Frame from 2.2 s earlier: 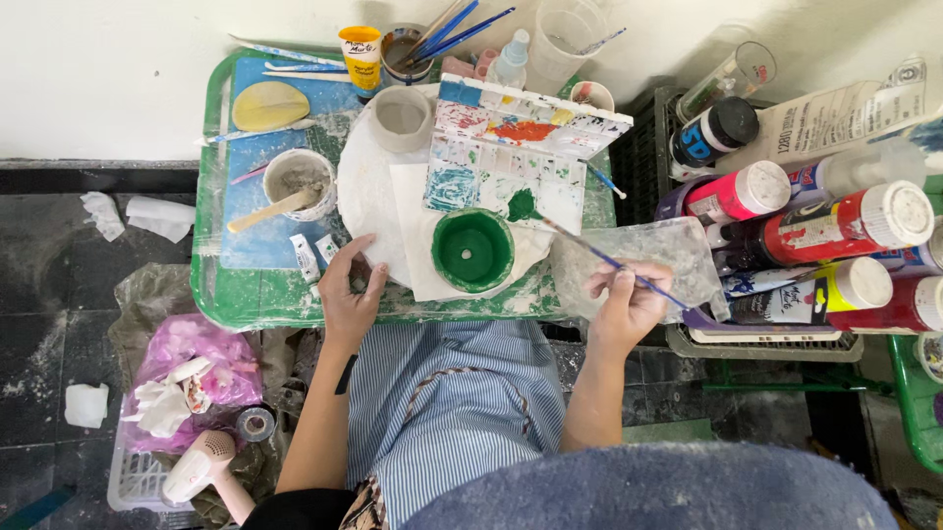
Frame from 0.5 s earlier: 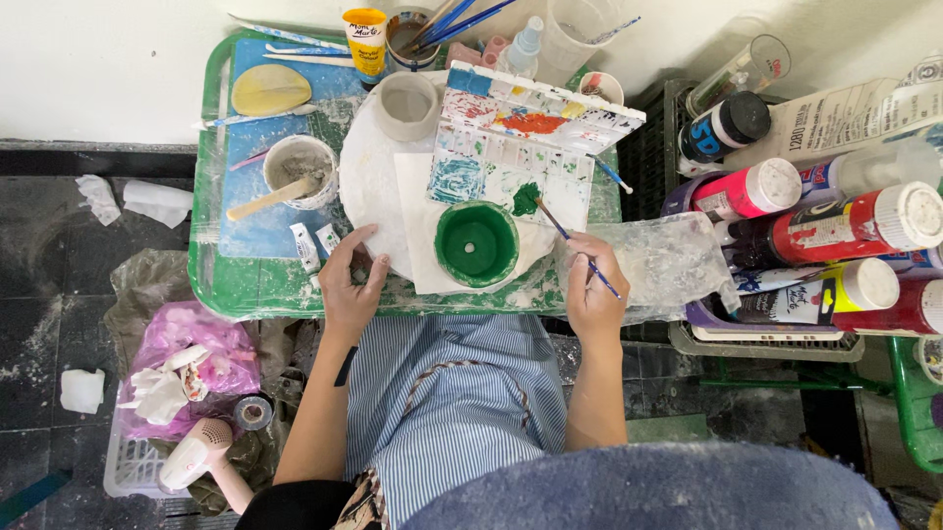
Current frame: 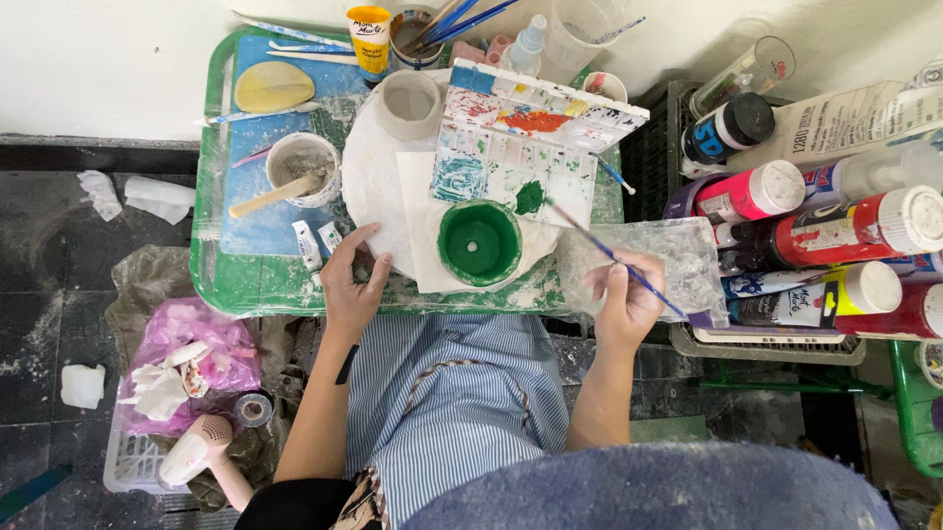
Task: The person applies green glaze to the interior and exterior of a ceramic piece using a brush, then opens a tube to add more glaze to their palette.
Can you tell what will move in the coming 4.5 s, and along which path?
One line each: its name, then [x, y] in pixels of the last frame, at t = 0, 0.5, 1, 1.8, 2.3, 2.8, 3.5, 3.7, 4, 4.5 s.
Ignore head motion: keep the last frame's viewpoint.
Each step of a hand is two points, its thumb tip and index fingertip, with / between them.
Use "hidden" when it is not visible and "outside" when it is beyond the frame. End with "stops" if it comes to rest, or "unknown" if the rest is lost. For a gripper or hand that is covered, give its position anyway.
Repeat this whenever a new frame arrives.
thin blue-handled paintbrush: [616, 261] [619, 298] [609, 293] [602, 279] [612, 313] [607, 346] [620, 306] [609, 311] stops
right hand: [621, 266]/[624, 258] [618, 296]/[606, 282] [609, 292]/[591, 278] [619, 293]/[602, 275] [609, 311]/[590, 296] [593, 327]/[577, 314] [620, 303]/[597, 292] [621, 314]/[600, 297] [613, 316]/[589, 304] [608, 317]/[585, 305]

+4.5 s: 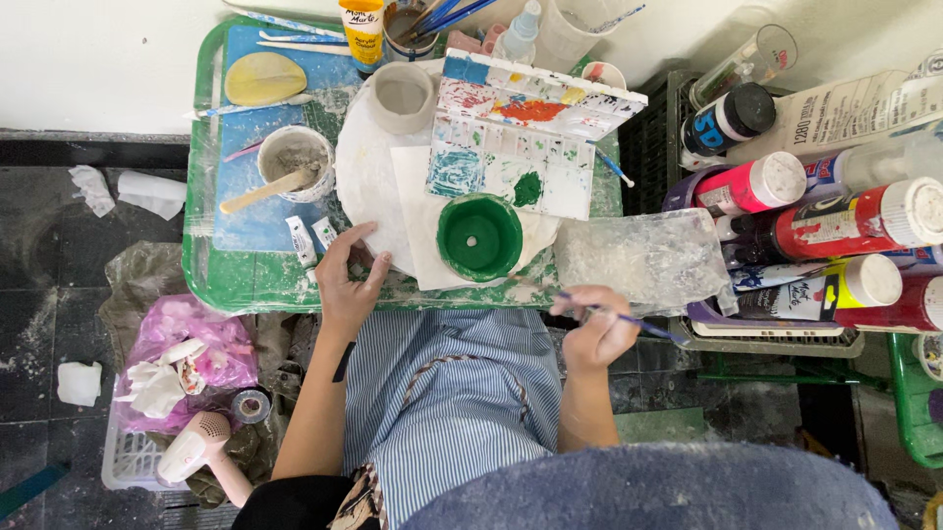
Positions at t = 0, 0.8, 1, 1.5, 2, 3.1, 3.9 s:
thin blue-handled paintbrush: [607, 312] [608, 343] [619, 313] [615, 302] [597, 306] [609, 249] [617, 208]
left hand: [387, 253]/[371, 227] [390, 255]/[372, 228] [391, 257]/[374, 231] [394, 257]/[375, 233] [394, 258]/[375, 233] [396, 257]/[377, 230] [401, 241]/[390, 215]
right hand: [606, 312]/[583, 300] [599, 333]/[581, 318] [615, 306]/[594, 294] [622, 299]/[599, 289] [600, 303]/[580, 294] [596, 238]/[583, 242] [614, 196]/[593, 199]

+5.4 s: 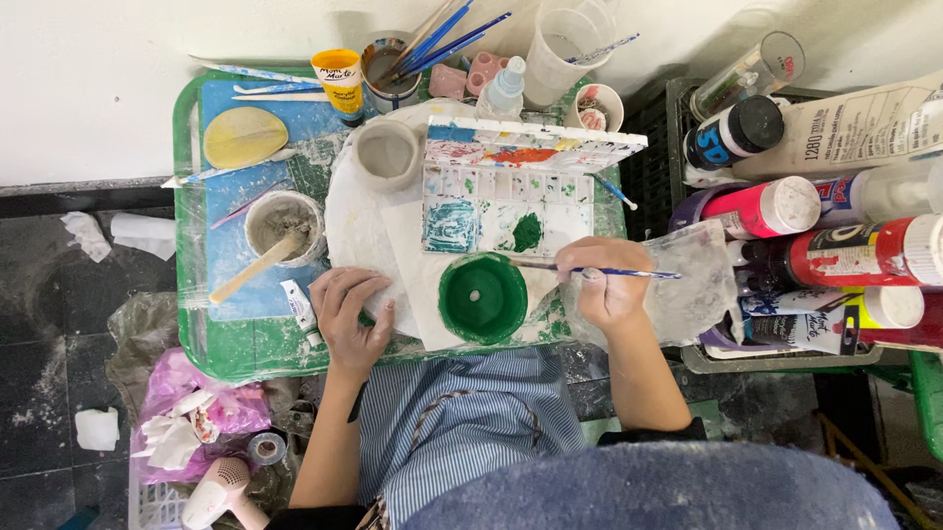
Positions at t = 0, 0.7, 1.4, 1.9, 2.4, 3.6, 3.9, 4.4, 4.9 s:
thin blue-handled paintbrush: [597, 269] [606, 265] [604, 272] [584, 298] [598, 269] [588, 265] [590, 248] [594, 261] [595, 270]
right hand: [588, 262]/[569, 262] [601, 260]/[578, 257] [602, 271]/[580, 266] [569, 289]/[557, 287] [566, 251]/[567, 257] [580, 257]/[567, 255] [590, 239]/[573, 244] [594, 259]/[574, 252] [588, 268]/[569, 258]

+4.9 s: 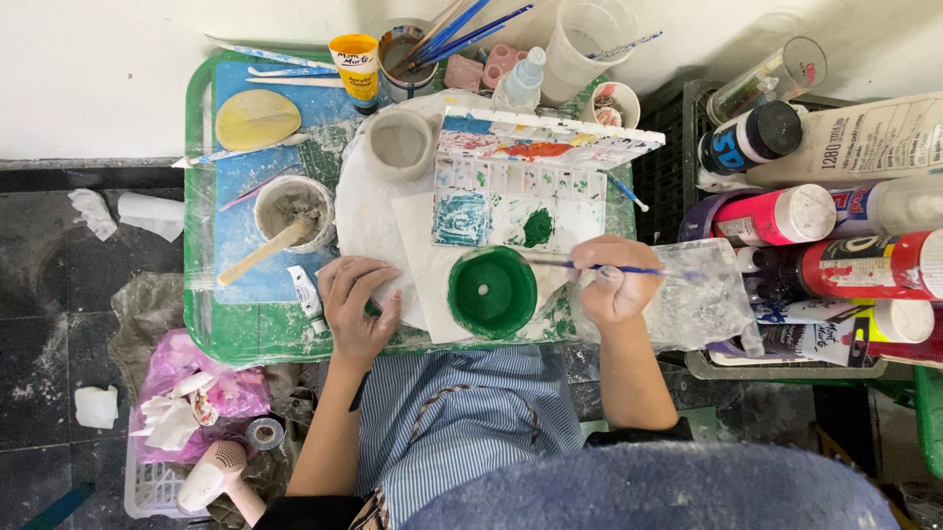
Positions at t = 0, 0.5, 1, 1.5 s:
right hand: [600, 265]/[581, 255] [604, 268]/[581, 260] [584, 271]/[568, 267] [572, 252]/[563, 257]

